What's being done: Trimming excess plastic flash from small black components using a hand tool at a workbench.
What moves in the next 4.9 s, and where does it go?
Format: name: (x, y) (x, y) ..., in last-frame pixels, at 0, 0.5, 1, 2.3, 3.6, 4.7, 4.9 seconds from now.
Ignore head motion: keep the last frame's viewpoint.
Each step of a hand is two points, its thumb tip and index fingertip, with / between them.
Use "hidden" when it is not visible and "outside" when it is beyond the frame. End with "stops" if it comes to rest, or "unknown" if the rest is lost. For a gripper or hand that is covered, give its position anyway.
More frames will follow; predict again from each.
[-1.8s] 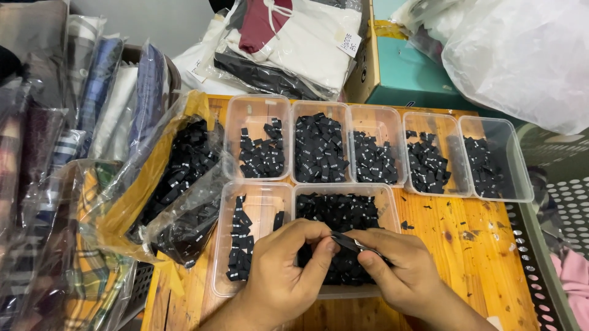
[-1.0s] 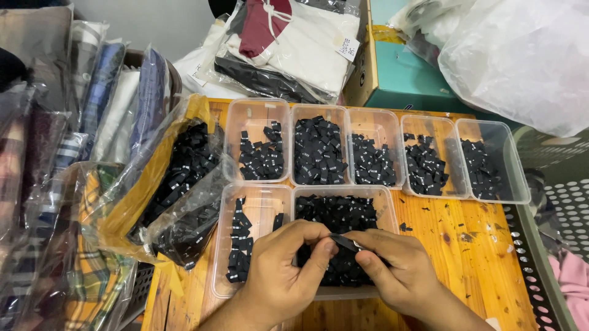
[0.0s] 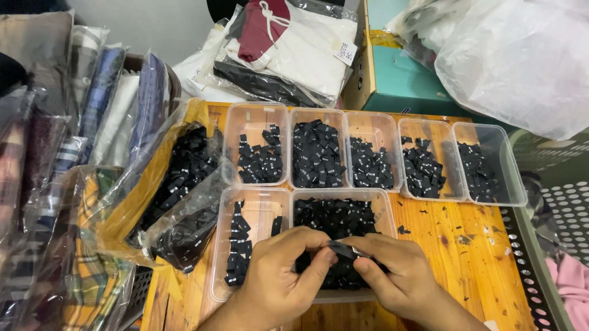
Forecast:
right hand: (355, 262)/(340, 247) (355, 263)/(340, 248) (367, 254)/(350, 236) (357, 258)/(337, 246) stops

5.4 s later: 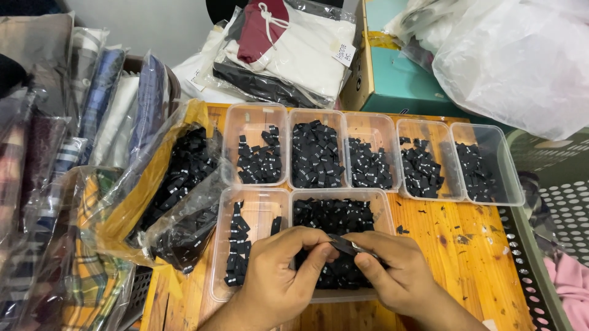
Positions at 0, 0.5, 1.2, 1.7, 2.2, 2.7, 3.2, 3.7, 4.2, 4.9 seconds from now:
black thread snips: (355, 247) (354, 249) (367, 243) (368, 244) (369, 242) (365, 247) (378, 238) (357, 241) (353, 249) (351, 250)
small black size label: (329, 239) (328, 240) (339, 241) (336, 239) (338, 244) (348, 252) (336, 239) (321, 233) (328, 237) (327, 239)
left hand: (329, 244)/(331, 250) (327, 243)/(327, 251) (333, 241)/(338, 244) (333, 245)/(327, 224) (335, 248)/(331, 231) (344, 254)/(350, 245) (333, 248)/(325, 241) (325, 239)/(313, 229) (326, 245)/(317, 232) (326, 246)/(316, 236)
right hand: (358, 257)/(339, 246) (355, 259)/(336, 247) (345, 260)/(346, 242) (344, 258)/(349, 251) (345, 257)/(349, 249) (346, 259)/(349, 258) (359, 248)/(357, 238) (369, 248)/(348, 253) (353, 257)/(343, 254) (353, 259)/(341, 255)

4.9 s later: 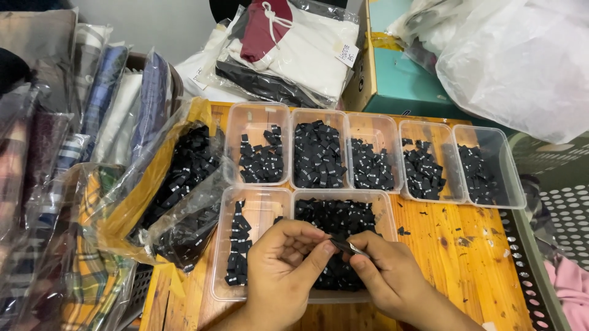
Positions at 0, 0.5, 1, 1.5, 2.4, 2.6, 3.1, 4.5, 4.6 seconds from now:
black thread snips: (354, 250) (354, 250) (354, 251) (357, 250) (356, 252) (359, 246) (371, 246) (365, 224) (357, 227)
small black size label: (330, 239) (329, 240) (330, 241) (333, 242) (333, 244) (334, 243) (352, 257) hidden hidden
left hand: (330, 246)/(320, 235) (330, 246)/(320, 239) (329, 247)/(321, 240) (330, 247)/(322, 242) (333, 249)/(323, 245) (333, 249)/(323, 242) (353, 263)/(345, 249) (302, 223)/(302, 216) (303, 223)/(303, 218)
right hand: (356, 259)/(343, 256) (353, 260)/(345, 258) (353, 260)/(346, 258) (360, 257)/(347, 258) (356, 259)/(347, 258) (361, 254)/(347, 253) (360, 253)/(358, 257) (356, 237)/(375, 233) (353, 242)/(367, 234)

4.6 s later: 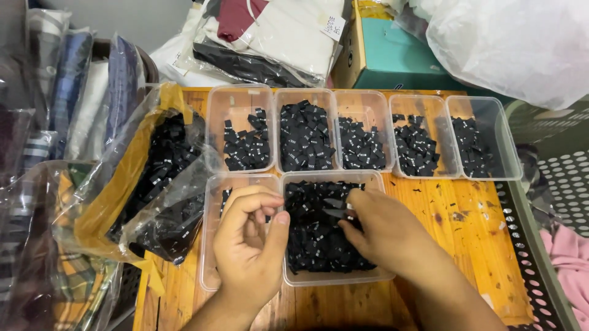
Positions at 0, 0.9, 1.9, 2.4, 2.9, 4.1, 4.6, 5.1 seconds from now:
black thread snips: (346, 210) (394, 216) (347, 230) stops
small black size label: hidden (334, 221) (318, 220) (316, 225) stops
left hand: (282, 211)/(282, 206) (327, 232)/(330, 219) (309, 225)/(312, 217) (312, 231)/(314, 227) (313, 232)/(315, 230) stops
right hand: (343, 225)/(357, 216) (340, 232)/(381, 229) (346, 241)/(330, 220) (347, 242)/(335, 229) (343, 243)/(332, 227) stops

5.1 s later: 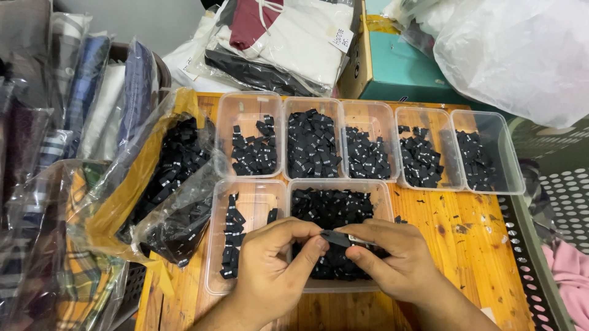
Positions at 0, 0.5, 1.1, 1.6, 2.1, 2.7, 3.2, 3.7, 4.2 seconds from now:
black thread snips: (352, 241) (351, 242) (350, 242) (353, 242) (364, 226) (373, 222) (373, 239) (364, 229) (346, 241)
small black size label: (324, 234) (323, 236) (321, 237) (324, 237) (327, 221) (345, 218) (345, 245) (327, 232) (322, 230)
left hand: (323, 238)/(324, 238) (325, 239)/(323, 242) (325, 240)/(324, 242) (327, 242)/(326, 244) (317, 231)/(320, 220) (330, 262)/(342, 203) (343, 255)/(352, 225) (324, 237)/(321, 232) (320, 239)/(321, 228)
right hand: (348, 252)/(336, 234) (346, 252)/(334, 234) (347, 255)/(335, 234) (349, 251)/(337, 235) (365, 233)/(349, 219) (356, 239)/(349, 218) (351, 249)/(356, 254) (373, 227)/(346, 235) (356, 243)/(333, 255)

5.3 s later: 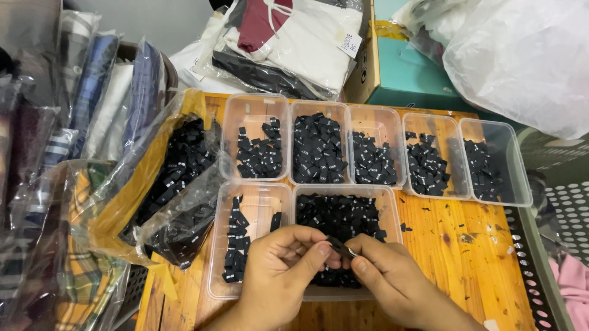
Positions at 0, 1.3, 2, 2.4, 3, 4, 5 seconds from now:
black thread snips: (348, 250) (346, 253) (346, 253) (347, 253) (374, 240) (491, 201) (406, 223)
small black size label: (329, 241) (329, 243) (329, 243) (330, 243) (333, 241) (479, 192) hidden
left hand: (327, 247)/(328, 243) (326, 247)/(326, 247) (327, 249)/(326, 247) (326, 249)/(326, 247) (330, 248)/(329, 241) (325, 241)/(335, 235) (250, 229)/(248, 222)
right hand: (353, 260)/(343, 267) (351, 263)/(336, 264) (350, 263)/(336, 264) (350, 263)/(339, 264) (373, 248)/(357, 248) (470, 191)/(465, 191) (393, 228)/(415, 234)

